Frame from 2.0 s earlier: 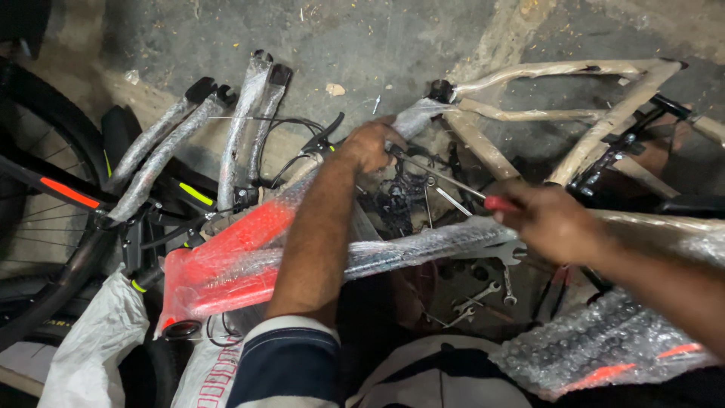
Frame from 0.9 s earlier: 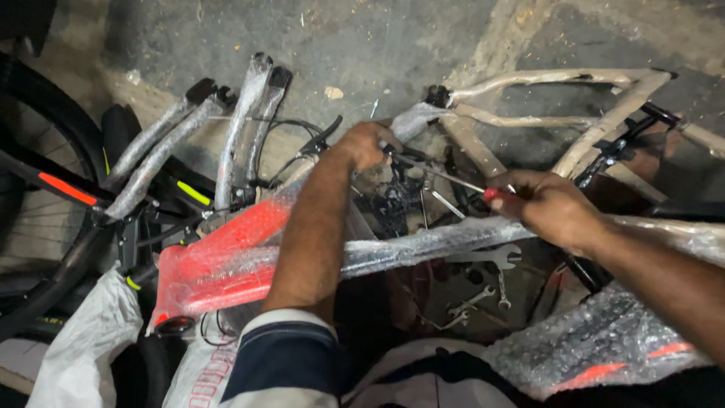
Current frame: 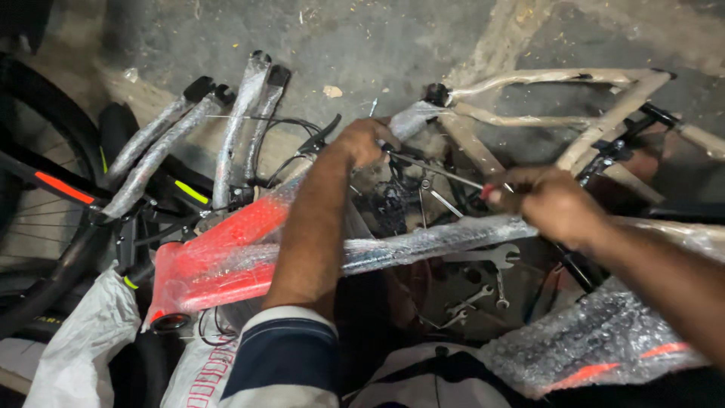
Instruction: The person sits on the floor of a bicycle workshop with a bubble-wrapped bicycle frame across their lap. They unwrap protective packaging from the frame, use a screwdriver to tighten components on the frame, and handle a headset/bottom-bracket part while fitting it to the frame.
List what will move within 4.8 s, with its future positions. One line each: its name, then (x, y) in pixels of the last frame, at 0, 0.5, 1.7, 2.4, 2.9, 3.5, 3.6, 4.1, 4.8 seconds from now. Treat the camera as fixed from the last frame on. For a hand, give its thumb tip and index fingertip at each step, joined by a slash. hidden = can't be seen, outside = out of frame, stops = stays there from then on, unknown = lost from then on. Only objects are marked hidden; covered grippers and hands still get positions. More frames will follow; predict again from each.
left hand: (385, 164)/(404, 144) (387, 163)/(402, 145) (382, 158)/(398, 140) (389, 142)/(397, 135) (395, 140)/(401, 133) (395, 147)/(404, 137) (393, 157)/(404, 137) (400, 165)/(396, 126) (409, 176)/(392, 121)
right hand: (492, 203)/(488, 191) (499, 205)/(495, 186) (497, 217)/(496, 183) (494, 213)/(495, 183) (492, 208)/(493, 198) (511, 221)/(498, 197) (503, 222)/(493, 193) (505, 228)/(487, 188) (494, 210)/(499, 193)

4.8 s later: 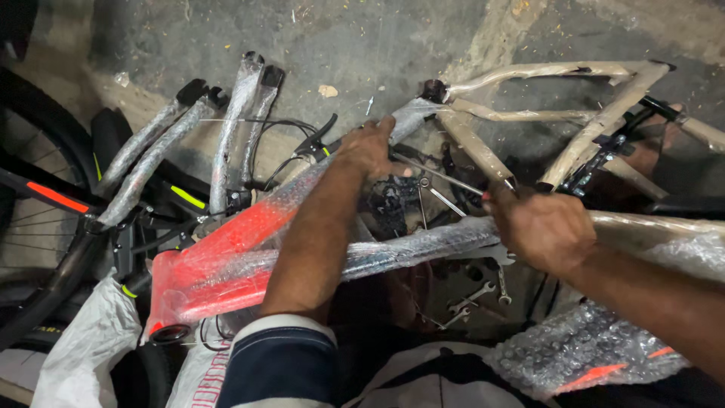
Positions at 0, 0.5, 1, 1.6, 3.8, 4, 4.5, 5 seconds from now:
red-handled screwdriver: (467, 187) (469, 186) (474, 183) (623, 279) hidden hidden outside outside
red and grey bubble-wrapped bicycle frame: (402, 250) (405, 248) (411, 248) (448, 277) hidden (438, 177) (405, 228) (405, 228)
black bottle cage: (406, 156) (406, 153) (409, 155) hidden (408, 129) stops
left hand: (408, 177)/(389, 121) (409, 173)/(391, 121) (409, 174)/(392, 116) (446, 260)/(428, 207) (529, 224)/(540, 202) (499, 235)/(494, 227) (490, 272)/(488, 265) (424, 188)/(424, 182)
right hand: (495, 210)/(500, 193) (514, 217)/(506, 191) (492, 203)/(503, 198) (648, 349)/(675, 339) unknown

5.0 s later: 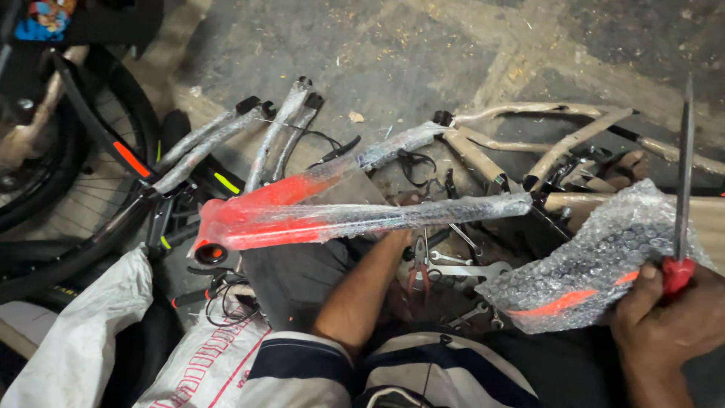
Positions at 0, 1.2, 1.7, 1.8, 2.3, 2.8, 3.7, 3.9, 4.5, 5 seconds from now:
red-handled screwdriver: (682, 215) (403, 129) (429, 102) (430, 102) (383, 105) (369, 121) (362, 118) (360, 117) (363, 116) (367, 115)
left hand: (422, 178)/(423, 178) (426, 155)/(429, 146) (424, 148)/(410, 145) (420, 150)/(411, 145) (387, 155)/(386, 150) (391, 151)/(383, 139) (392, 144)/(383, 131) (395, 145)/(389, 130) (396, 143)/(389, 126) (395, 143)/(388, 123)
right hand: (650, 277)/(668, 279) (432, 168)/(437, 148) (447, 152)/(452, 133) (448, 151)/(452, 134) (408, 149)/(407, 133) (402, 152)/(401, 135) (398, 142)/(396, 127) (399, 141)/(395, 127) stops

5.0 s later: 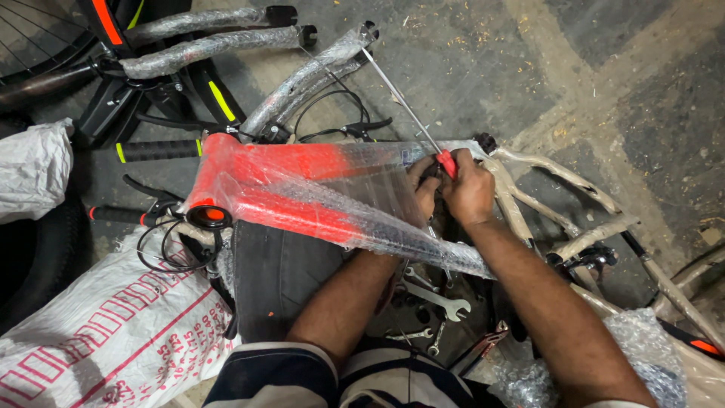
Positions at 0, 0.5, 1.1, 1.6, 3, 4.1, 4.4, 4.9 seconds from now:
red-handled screwdriver: (420, 126) (419, 124) (408, 147) (520, 264) (476, 246) (471, 239) stops
left hand: (439, 173)/(440, 148) (436, 177)/(438, 151) (434, 176)/(423, 157) (416, 174)/(401, 162) (413, 175)/(402, 171) (409, 174)/(400, 174) (407, 171)/(398, 173) (410, 167)/(400, 172)
right hand: (445, 169)/(452, 156) (443, 169)/(453, 156) (438, 195)/(443, 174) (547, 303)/(558, 277) (503, 285)/(509, 262) (497, 277)/(506, 254) (497, 277)/(504, 250) (492, 276)/(496, 248)

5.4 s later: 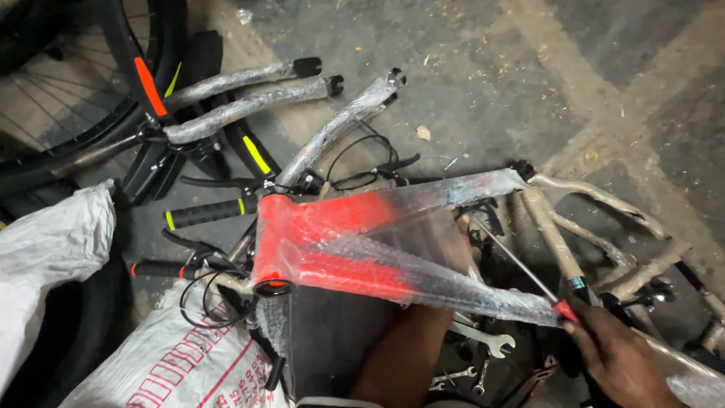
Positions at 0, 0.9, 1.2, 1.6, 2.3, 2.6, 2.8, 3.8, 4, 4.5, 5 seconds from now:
red-handled screwdriver: (538, 283) (531, 282) (525, 284) (526, 284) (518, 284) (518, 288) stops
red and grey bubble-wrapped bicycle frame: (459, 294) (456, 290) (449, 290) (443, 289) stops
black bottle cage: (483, 215) (479, 216) (469, 218) (465, 218) (454, 219) stops
left hand: (465, 213)/(455, 219) (458, 205)/(448, 214) (447, 196)/(437, 207) (450, 198)/(441, 211) (443, 197)/(433, 212) (442, 196)/(432, 213) (442, 197)/(432, 214) (446, 197)/(433, 208) (447, 198)/(433, 207) (448, 199)/(433, 203) (449, 200)/(432, 199)
right hand: (567, 328)/(573, 301) (555, 329)/(570, 306) (550, 331)/(558, 309) (549, 337)/(554, 307) (551, 336)/(560, 313) (547, 335)/(549, 316) (545, 343)/(545, 314) (543, 335)/(547, 311) (545, 341)/(552, 309) (546, 338)/(552, 313) (548, 361)/(550, 313)

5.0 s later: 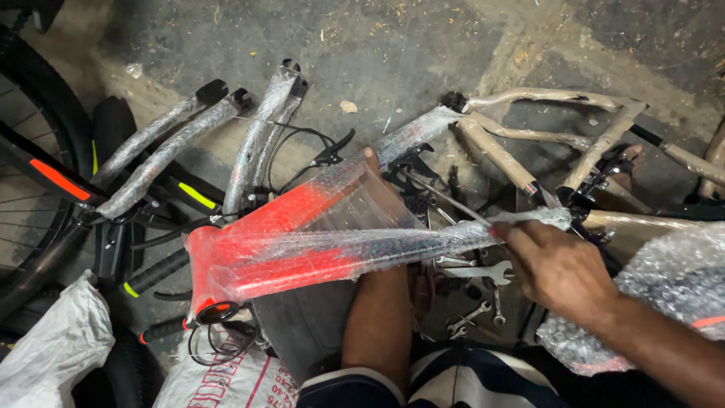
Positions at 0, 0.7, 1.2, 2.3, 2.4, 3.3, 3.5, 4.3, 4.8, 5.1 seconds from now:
red-handled screwdriver: (472, 214) outside outside (558, 142) (534, 119) (527, 97) (526, 97) (518, 102) (520, 98) (517, 94)
red and grey bubble-wrapped bicycle frame: (404, 244) (433, 239) (509, 114) (505, 50) (500, 50) (487, 39) (486, 39) (477, 45) stops
black bottle cage: (410, 167) (421, 175) (435, 105) stops
left hand: (377, 158)/(365, 163) (405, 166)/(387, 164) (459, 187)/(441, 177) outside outside (410, 59)/outside (412, 60)/outside (414, 69)/outside (416, 64)/outside (412, 62)/outside
right hand: (518, 265)/(505, 222) (687, 320)/(720, 312) outside (626, 202)/(612, 148) (603, 172)/(578, 125) (593, 135)/(554, 95) (596, 133)/(553, 96) (562, 120)/(580, 106) (568, 118)/(583, 88) (578, 143)/(565, 94)

